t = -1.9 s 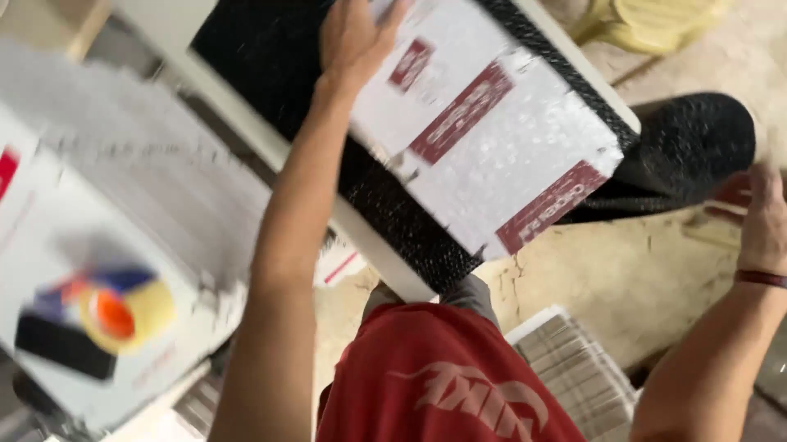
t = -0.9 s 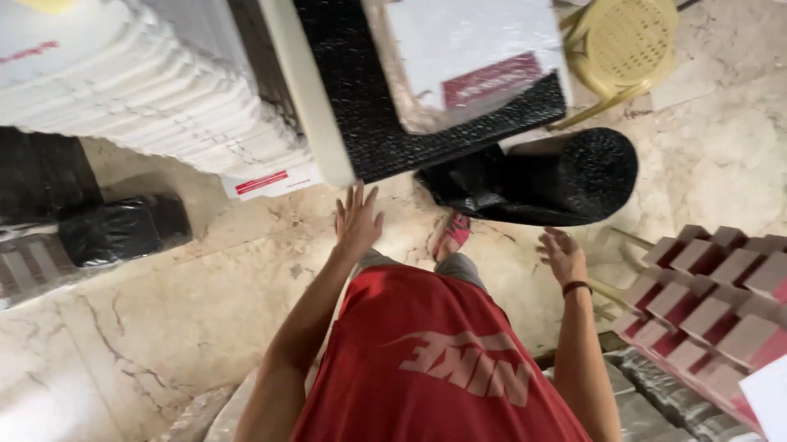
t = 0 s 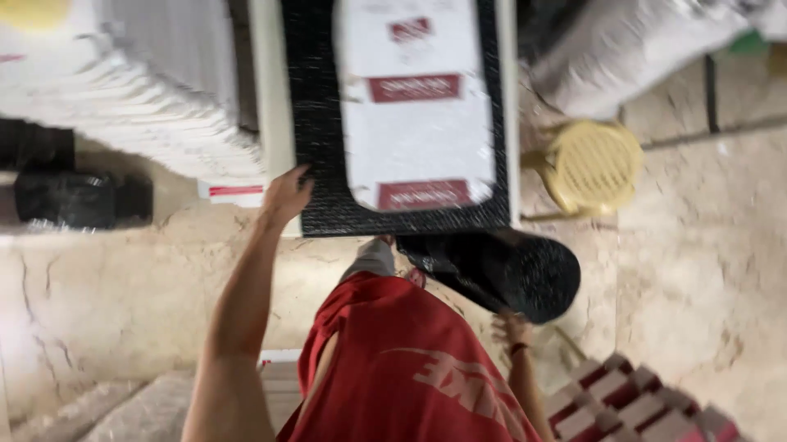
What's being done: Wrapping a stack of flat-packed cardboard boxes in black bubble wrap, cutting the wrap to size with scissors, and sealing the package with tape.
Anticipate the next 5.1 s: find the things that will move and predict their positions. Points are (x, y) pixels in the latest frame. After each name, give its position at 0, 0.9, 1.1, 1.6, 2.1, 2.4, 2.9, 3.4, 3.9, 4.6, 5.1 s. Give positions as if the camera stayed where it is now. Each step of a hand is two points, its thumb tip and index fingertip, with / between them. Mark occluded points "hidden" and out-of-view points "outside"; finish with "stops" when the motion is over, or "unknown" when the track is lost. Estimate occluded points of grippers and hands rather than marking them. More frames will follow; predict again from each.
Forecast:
plastic-wrapped stack of flat Chicken Run boxes: (416, 98) (413, 95) (409, 96) (398, 86) (393, 59) (406, 79) (431, 108) (431, 108) (405, 117) (389, 116) (392, 114)
black bubble wrap sheet: (316, 86) (319, 55) (319, 55) (332, 94) (338, 108) (318, 126) stops
left hand: (311, 179)/(305, 165) (371, 43)/outside (370, 42)/outside (373, 52)/(357, 10) (353, 65)/(341, 34) (313, 200)/(300, 167) (334, 358)/(318, 350) (419, 249)/(440, 240) (501, 215)/(481, 188) (510, 177)/(488, 176) (444, 134)/(453, 115)
right hand: (495, 318)/(496, 315) outside outside/(435, 2) outside/(435, 4) outside outside (561, 271)/(575, 251) (487, 251)/(497, 237) (486, 173)/(518, 164) (489, 171)/(519, 161) (505, 176)/(528, 162)

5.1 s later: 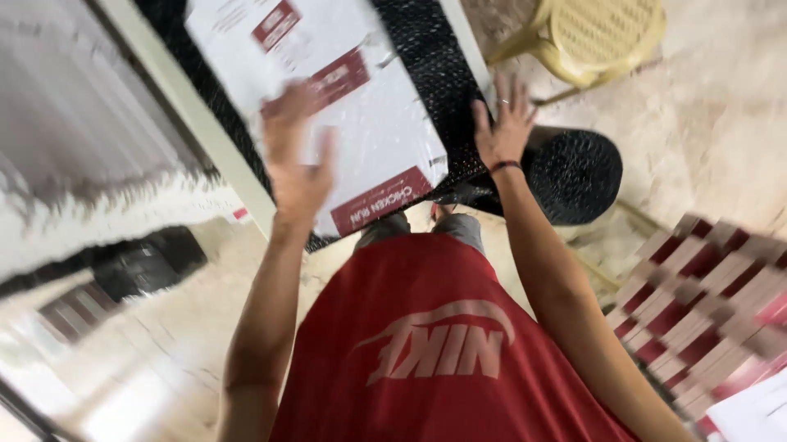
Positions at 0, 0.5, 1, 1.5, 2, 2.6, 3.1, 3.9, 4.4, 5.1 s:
plastic-wrapped stack of flat Chicken Run boxes: (322, 96) (370, 40) (395, 55) (381, 58) (392, 72) (326, 92) (331, 97) (315, 97) (312, 97) (321, 82)
black bubble wrap sheet: (418, 61) (418, 61) (418, 61) (418, 61) (418, 61) (259, 113) (275, 106) (272, 121) (256, 118) (237, 133)
left hand: (353, 135)/(346, 116) (234, 247)/(233, 233) (269, 162)/(275, 140) (258, 171)/(270, 145) (302, 260)/(305, 230) (226, 43)/(213, 10) (262, 50)/(239, 14) (271, 60)/(245, 23) (262, 62)/(237, 26) (315, 253)/(298, 227)
right hand: (472, 105)/(492, 74) (515, 148)/(480, 140) (466, 151)/(454, 113) (471, 96)/(494, 62) (491, 30)/(491, 36) outside outside outside outside outside

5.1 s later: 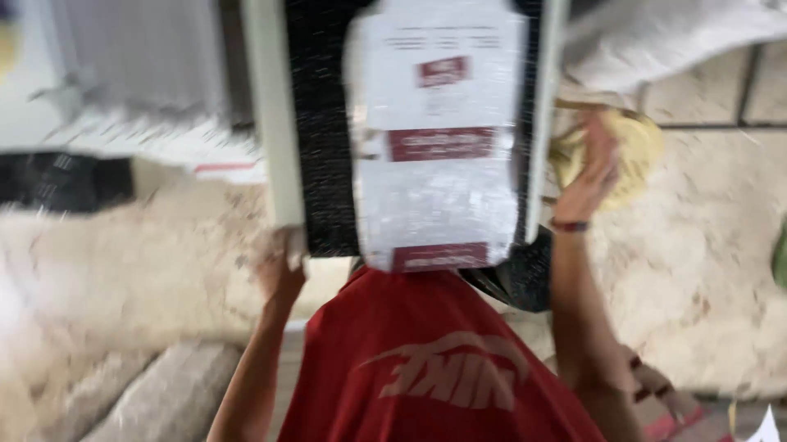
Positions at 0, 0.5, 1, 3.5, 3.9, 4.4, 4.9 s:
left hand: (304, 263)/(298, 230) (291, 289)/(270, 269) (347, 241)/(343, 216) (354, 183)/(350, 161) (345, 187)/(347, 163) (341, 203)/(341, 176) (347, 199)/(348, 180)
right hand: (618, 155)/(600, 118) (554, 285)/(530, 276) (537, 216)/(519, 201) (513, 183)/(489, 172) (526, 201)/(514, 172) (512, 184)/(496, 168) (516, 178)/(497, 159)

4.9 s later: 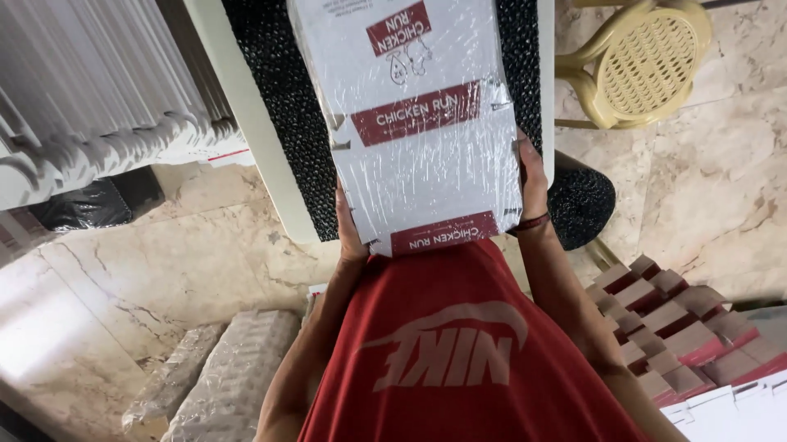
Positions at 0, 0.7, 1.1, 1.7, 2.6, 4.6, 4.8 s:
plastic-wrapped stack of flat Chicken Run boxes: (416, 110) (420, 93) (423, 97) (417, 99) (410, 110) (434, 95) (437, 102)
black bubble wrap sheet: (277, 74) (277, 74) (287, 75) (300, 77) (530, 54) (320, 97) (323, 105)
left hand: (338, 187)/(338, 162) outside unknown
right hand: (517, 134)/(495, 111) outside outside outside (639, 232)/(643, 205) outside outside

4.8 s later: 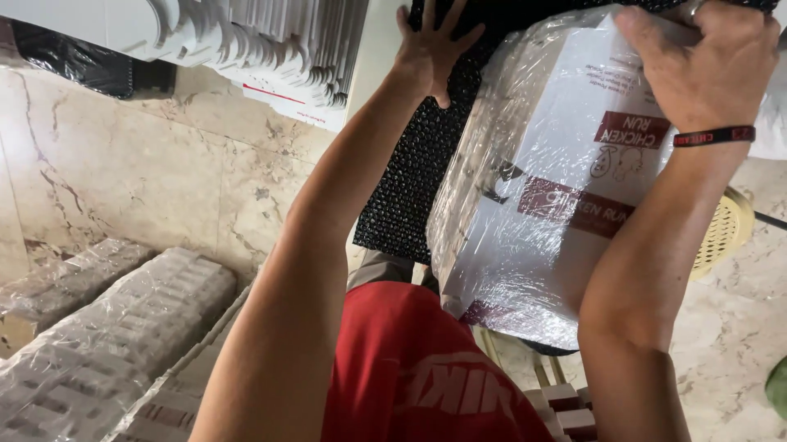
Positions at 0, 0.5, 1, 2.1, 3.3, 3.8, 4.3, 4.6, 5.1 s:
black bubble wrap sheet: (437, 123) (434, 127) (420, 157) (420, 157) (589, 8) outside (669, 75) (654, 60) (639, 61)
teal-handled scissors: hidden hidden hidden hidden hidden hidden hidden (780, 205) (707, 186)
left hand: (449, 109)/(483, 24) (448, 112)/(480, 27) (431, 83)/(427, 69) (397, 223)/(398, 174) unknown
right hand: (617, 4)/(687, 63) (613, 12)/(654, 36) (649, 77)/(672, 57) (503, 339)/(505, 308) outside outside unknown

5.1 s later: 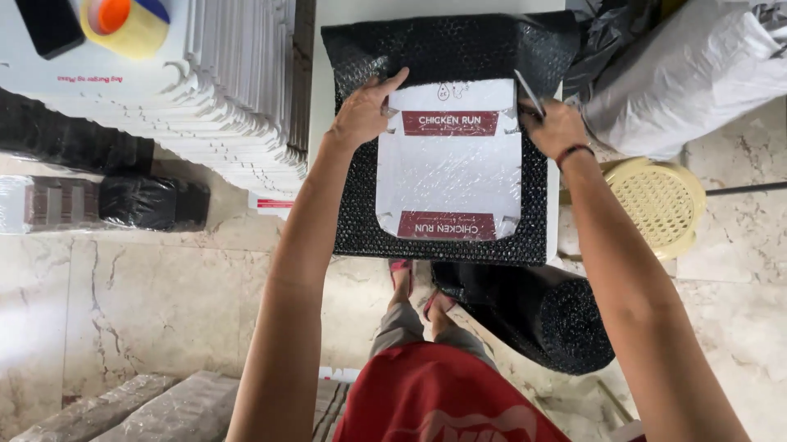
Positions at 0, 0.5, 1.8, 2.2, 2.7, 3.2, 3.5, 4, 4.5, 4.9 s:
black bubble wrap sheet: (449, 52) (355, 151) (427, 286) (431, 288) (424, 267) (432, 274) (432, 284) (415, 261) (423, 241) (439, 286)
teal-handled scissors: (536, 104) (553, 373) (559, 382) (592, 369) (551, 372) (560, 391) (591, 397) (592, 369) (583, 300) (752, 338)
left hand: (388, 117)/(406, 71) (335, 210)/(335, 199) (344, 329)/(345, 324) (320, 306)/(329, 303) (363, 277)/(322, 266) (373, 269)/(366, 250) (366, 276)/(361, 253) (275, 300)/(291, 269) (262, 260)/(266, 258) (205, 299)/(196, 268)
right hand: (528, 117)/(530, 119) (559, 337)/(543, 338) (541, 367)/(552, 376) (549, 346)/(564, 368) (524, 347)/(538, 373) (539, 372)/(549, 386) (579, 362)/(581, 387) (581, 349)/(588, 374) (589, 268)/(590, 265) (738, 305)/(740, 314)

